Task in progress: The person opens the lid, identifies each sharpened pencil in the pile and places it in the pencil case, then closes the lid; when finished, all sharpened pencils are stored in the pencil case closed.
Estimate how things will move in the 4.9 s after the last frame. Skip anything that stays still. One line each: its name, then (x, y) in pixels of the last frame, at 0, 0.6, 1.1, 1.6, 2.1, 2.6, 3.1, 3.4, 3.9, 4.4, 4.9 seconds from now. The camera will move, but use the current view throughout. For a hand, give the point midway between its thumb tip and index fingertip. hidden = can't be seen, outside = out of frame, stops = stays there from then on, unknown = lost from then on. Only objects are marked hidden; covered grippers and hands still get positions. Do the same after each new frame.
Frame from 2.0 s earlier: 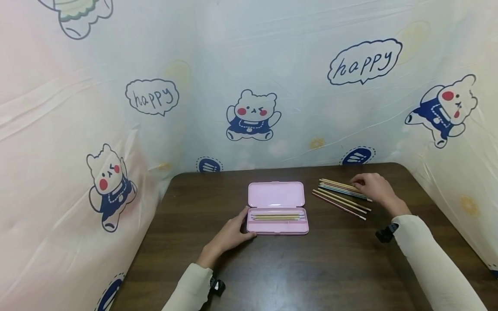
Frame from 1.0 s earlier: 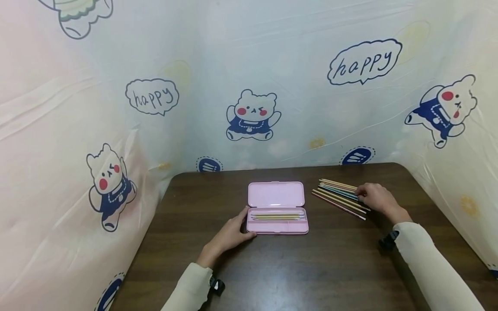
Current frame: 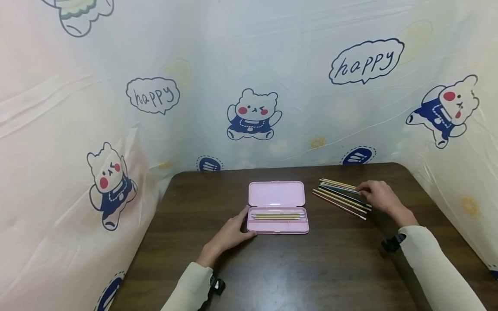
light blue pencil: (344, 188) (329, 177) (302, 176) (284, 186) (280, 202) (279, 210) stops
right hand: (352, 192) (342, 180) (316, 177) (294, 184) (287, 200) (283, 210) (283, 213) (284, 212) (310, 190) (344, 182) (354, 191)

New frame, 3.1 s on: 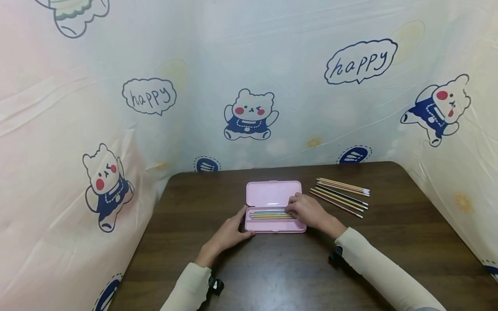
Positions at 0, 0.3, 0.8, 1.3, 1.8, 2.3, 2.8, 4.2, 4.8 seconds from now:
pink pencil: (342, 187) (342, 187) (342, 187) (342, 187) (342, 187) (342, 187) (342, 187) (320, 174) (294, 175)
right hand: (281, 212) (282, 211) (307, 189) (340, 181) (351, 190) (351, 192) (351, 193) (333, 178) (307, 178)

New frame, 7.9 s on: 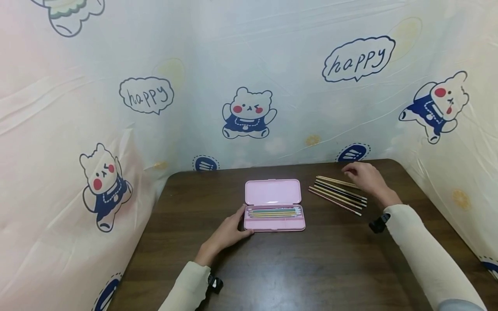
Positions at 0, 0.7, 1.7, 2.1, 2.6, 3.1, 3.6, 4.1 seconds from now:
pale yellow pencil: (342, 182) (342, 182) (342, 181) (339, 176) (324, 170) (306, 170) (287, 174) (276, 190)
right hand: (338, 173) (351, 186) (350, 184) (347, 179) (335, 172) (320, 171) (302, 175) (286, 188)

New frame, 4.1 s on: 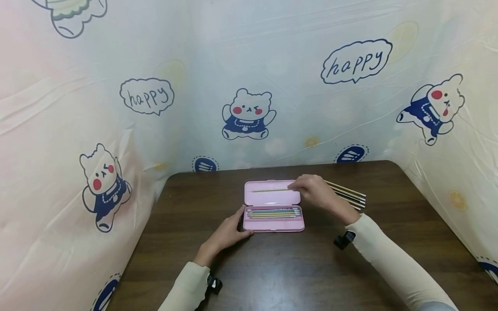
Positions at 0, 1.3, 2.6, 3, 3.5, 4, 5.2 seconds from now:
pink pencil case with hinged lid: (273, 206) (273, 206) (273, 206) (273, 206) (273, 206) (273, 217) (273, 218)
pale yellow pencil: (275, 190) (273, 211) (273, 212) (273, 212) (273, 212) hidden hidden
right hand: (285, 189) (279, 212) (272, 179) (271, 182) (270, 180) (264, 206) (261, 224)

